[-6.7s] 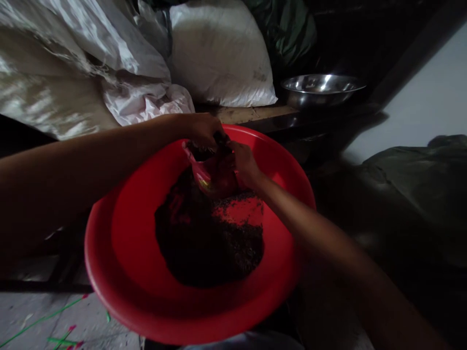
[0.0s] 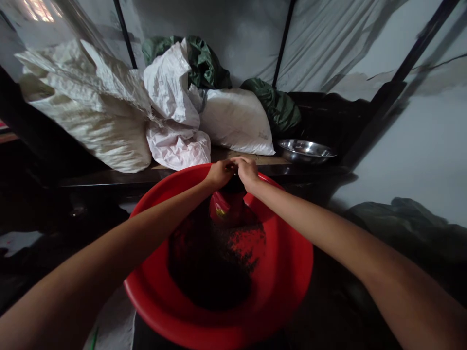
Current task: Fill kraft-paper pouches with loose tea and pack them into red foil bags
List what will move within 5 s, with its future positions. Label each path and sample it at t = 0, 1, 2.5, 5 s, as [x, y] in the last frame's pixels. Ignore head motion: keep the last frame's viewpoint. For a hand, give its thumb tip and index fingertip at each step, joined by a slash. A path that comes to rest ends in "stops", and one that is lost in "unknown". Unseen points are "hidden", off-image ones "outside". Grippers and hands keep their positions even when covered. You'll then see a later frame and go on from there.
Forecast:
red kraft-lined tea pouch: [228, 199] [227, 201] [222, 211] [223, 200]
left hand: [233, 169]/[238, 165] [224, 199]/[231, 188] [204, 191]/[216, 194] [203, 178]/[200, 185]
right hand: [237, 158]/[229, 159] [231, 199]/[231, 182] [238, 204]/[227, 189] unknown

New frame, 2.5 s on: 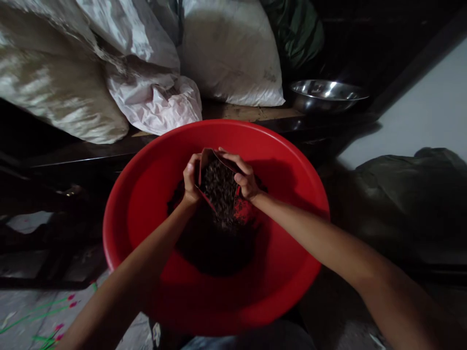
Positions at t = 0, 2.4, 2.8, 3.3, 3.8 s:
red kraft-lined tea pouch: [219, 185] [218, 172] [216, 171] [221, 182] [225, 194]
left hand: [189, 164]/[208, 166] [186, 145]/[184, 155] [206, 151]/[206, 149] [198, 164]/[197, 166] [202, 175]/[203, 175]

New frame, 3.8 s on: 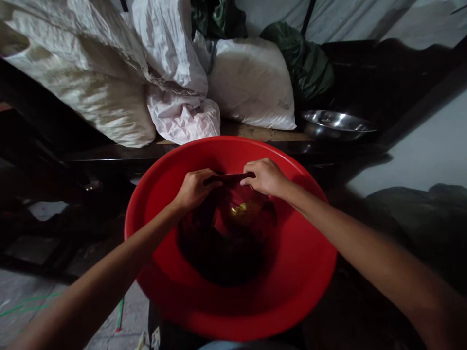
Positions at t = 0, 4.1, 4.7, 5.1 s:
red kraft-lined tea pouch: [237, 202] [244, 176] [223, 184] [236, 191]
left hand: [222, 182]/[222, 182] [210, 186]/[216, 171] [206, 176]/[207, 164] [220, 184]/[225, 176]
right hand: [240, 182]/[244, 181] [269, 133]/[272, 134] [229, 237]/[223, 219] [223, 239]/[210, 222]

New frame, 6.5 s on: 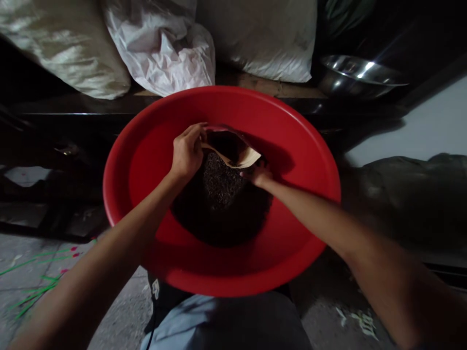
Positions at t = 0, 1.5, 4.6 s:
red kraft-lined tea pouch: [228, 147] [226, 143] [221, 141]
left hand: [199, 134]/[211, 136] [206, 158]/[219, 128] unknown
right hand: [238, 169]/[244, 163] [236, 146]/[226, 148] [223, 163]/[219, 160]

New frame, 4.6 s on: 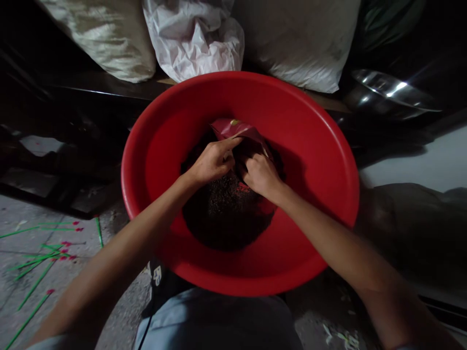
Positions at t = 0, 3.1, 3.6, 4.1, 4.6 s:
red kraft-lined tea pouch: [241, 141] hidden [221, 131] [218, 115] hidden
right hand: [240, 164]/[235, 160] [228, 151]/[221, 130] [211, 109]/[203, 92] [262, 89]/[255, 93] [259, 150]/[259, 142]

